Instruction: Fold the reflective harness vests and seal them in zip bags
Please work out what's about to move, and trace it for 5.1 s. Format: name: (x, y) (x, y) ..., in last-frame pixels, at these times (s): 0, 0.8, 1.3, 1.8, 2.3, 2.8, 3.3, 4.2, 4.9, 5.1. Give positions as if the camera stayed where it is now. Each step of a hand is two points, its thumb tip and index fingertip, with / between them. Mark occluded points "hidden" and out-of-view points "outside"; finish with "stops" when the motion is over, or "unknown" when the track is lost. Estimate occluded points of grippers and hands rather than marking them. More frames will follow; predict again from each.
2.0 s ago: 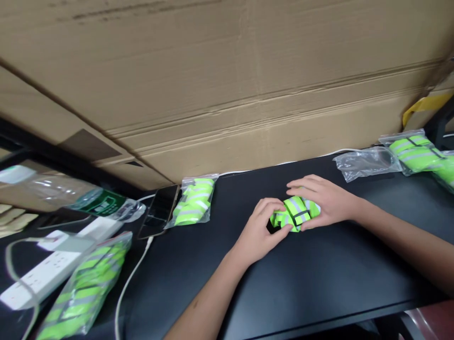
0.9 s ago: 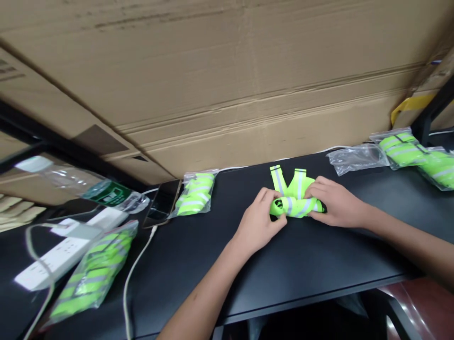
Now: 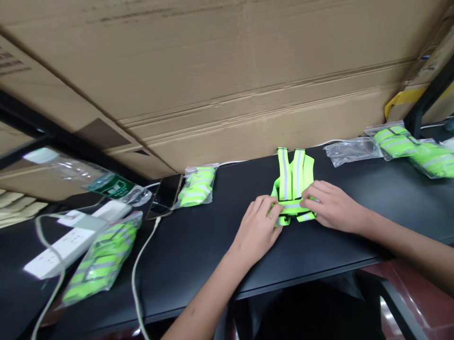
neon green reflective harness vest: (293, 192) (289, 192) (298, 213) (291, 201) (289, 201) (285, 209) (291, 218) (290, 217) (299, 221) (303, 218)
left hand: (282, 226)/(283, 216) (281, 226)/(286, 217) (299, 261)/(299, 240) (290, 238)/(293, 226) (284, 233)/(279, 219) (254, 241)/(240, 219) (237, 254)/(220, 236) (263, 210)/(263, 217) (305, 201)/(304, 193) (305, 201)/(304, 190)
right hand: (311, 212)/(303, 212) (313, 215)/(302, 214) (316, 261)/(307, 234) (303, 239)/(300, 224) (304, 244)/(301, 220) (321, 218)/(317, 205) (368, 205)/(383, 190) (296, 235)/(290, 201) (310, 208)/(309, 193) (308, 180)/(311, 167)

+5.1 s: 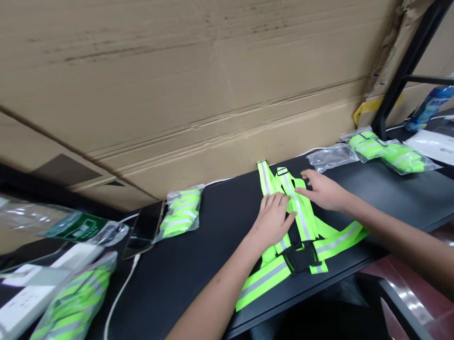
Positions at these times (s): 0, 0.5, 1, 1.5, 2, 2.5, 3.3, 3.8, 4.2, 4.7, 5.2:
neon green reflective harness vest: (297, 230) (296, 226) (292, 224) (295, 224) (292, 229) (291, 234) (291, 232) (284, 233) (287, 238) (289, 232) (288, 231)
left hand: (296, 212)/(294, 201) (307, 227)/(288, 193) (307, 240)/(292, 199) (306, 238)/(292, 200) (303, 252)/(290, 205) (298, 234)/(291, 204) (292, 240)/(285, 212) (257, 306)/(252, 272) (297, 299)/(282, 251) (287, 293)/(282, 249) (310, 259)/(301, 238)
right hand: (296, 190)/(298, 177) (273, 167)/(283, 169) (270, 157)/(284, 166) (283, 162)/(284, 158) (282, 161)/(283, 156) (286, 184)/(301, 186) (286, 191)/(281, 176) (293, 219)/(283, 202) (305, 279)/(297, 272) (332, 263)/(317, 259) (334, 258)/(321, 224)

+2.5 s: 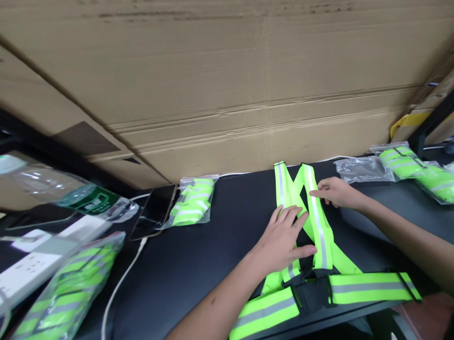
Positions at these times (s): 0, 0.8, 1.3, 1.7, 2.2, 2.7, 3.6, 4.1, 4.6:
left hand: (321, 251)/(311, 214) (317, 259)/(307, 224) (267, 323)/(264, 283) (314, 327)/(301, 267) (300, 315)/(300, 265) (336, 286)/(325, 257) (330, 236)/(323, 216) (330, 231)/(313, 216) (341, 244)/(330, 234)
right hand: (308, 191)/(322, 196) (307, 198)/(301, 181) (320, 235)/(307, 213) (324, 305)/(314, 293) (357, 294)/(341, 285) (364, 290)/(351, 247) (323, 211)/(324, 207) (317, 210)/(322, 199) (305, 165)/(302, 166)

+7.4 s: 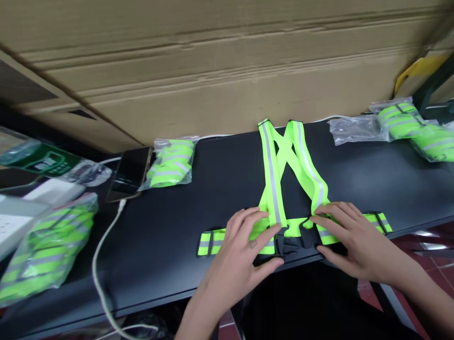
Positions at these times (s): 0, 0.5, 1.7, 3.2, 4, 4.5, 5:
neon green reflective harness vest: (291, 198) (292, 198) (294, 196) (296, 192) stops
left hand: (281, 255)/(282, 227) (288, 247)/(290, 231) (291, 243)/(289, 216) (297, 244)/(311, 231) (310, 240)/(330, 225) (323, 235)/(334, 218) (299, 253)/(300, 233)
right hand: (321, 243)/(311, 224) (314, 242)/(307, 231) (299, 242)/(290, 228) (369, 207)/(375, 201) (380, 201)/(382, 203) (376, 191)/(381, 190) (341, 224)/(335, 214)

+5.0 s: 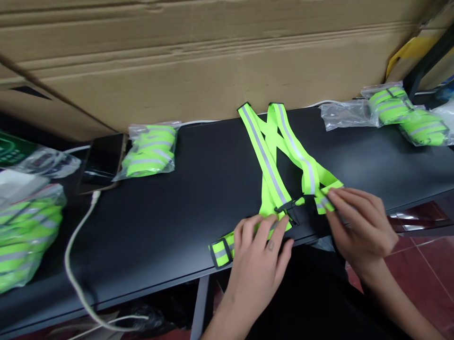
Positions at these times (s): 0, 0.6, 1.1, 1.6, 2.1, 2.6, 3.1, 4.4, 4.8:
neon green reflective harness vest: (285, 179) (287, 182) (297, 177) (302, 164) (294, 162) (291, 188) (291, 184) (285, 197) (281, 182)
left hand: (287, 238)/(289, 219) (249, 260)/(250, 234) (289, 211)/(283, 192) (337, 201)/(338, 193) (313, 201)/(317, 209) (289, 250)/(296, 235) (284, 219)/(283, 209) (281, 248)/(286, 228) (278, 209)/(274, 207)
right hand: (329, 207)/(322, 197) (296, 233)/(291, 216) (284, 248)/(292, 220) (299, 250)/(297, 223) (331, 211)/(317, 194) (328, 237)/(318, 225) (318, 218)/(312, 214) (316, 240)/(311, 213) (309, 199)/(314, 201)

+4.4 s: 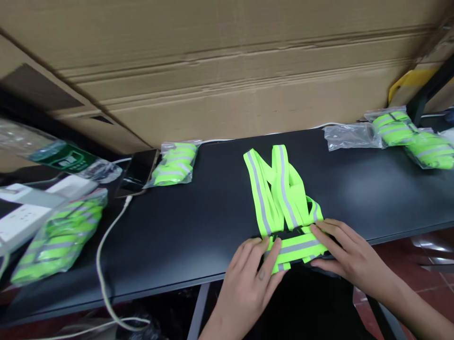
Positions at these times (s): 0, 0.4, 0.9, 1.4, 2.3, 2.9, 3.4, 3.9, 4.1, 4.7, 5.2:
neon green reflective harness vest: (285, 212) (282, 198) (273, 196) (282, 223) (273, 214) (273, 215) (269, 214) (272, 214) (270, 215) (273, 215) (274, 216)
left hand: (278, 263)/(284, 243) (277, 224)/(274, 222) (275, 212)/(272, 215) (273, 269)/(275, 246) (261, 222)/(267, 211) (264, 222)/(271, 213) (265, 224)/(275, 211) (270, 232)/(285, 225) (273, 232)/(280, 221) (279, 238)/(282, 213) (283, 251)/(286, 220)
right hand: (315, 259)/(310, 231) (307, 216)/(313, 219) (305, 204)/(303, 207) (314, 264)/(303, 249) (293, 214)/(295, 213) (282, 223)/(294, 224) (265, 224)/(293, 225) (260, 222)/(290, 215) (266, 211)/(288, 217) (303, 237)/(284, 215) (294, 260)/(284, 222)

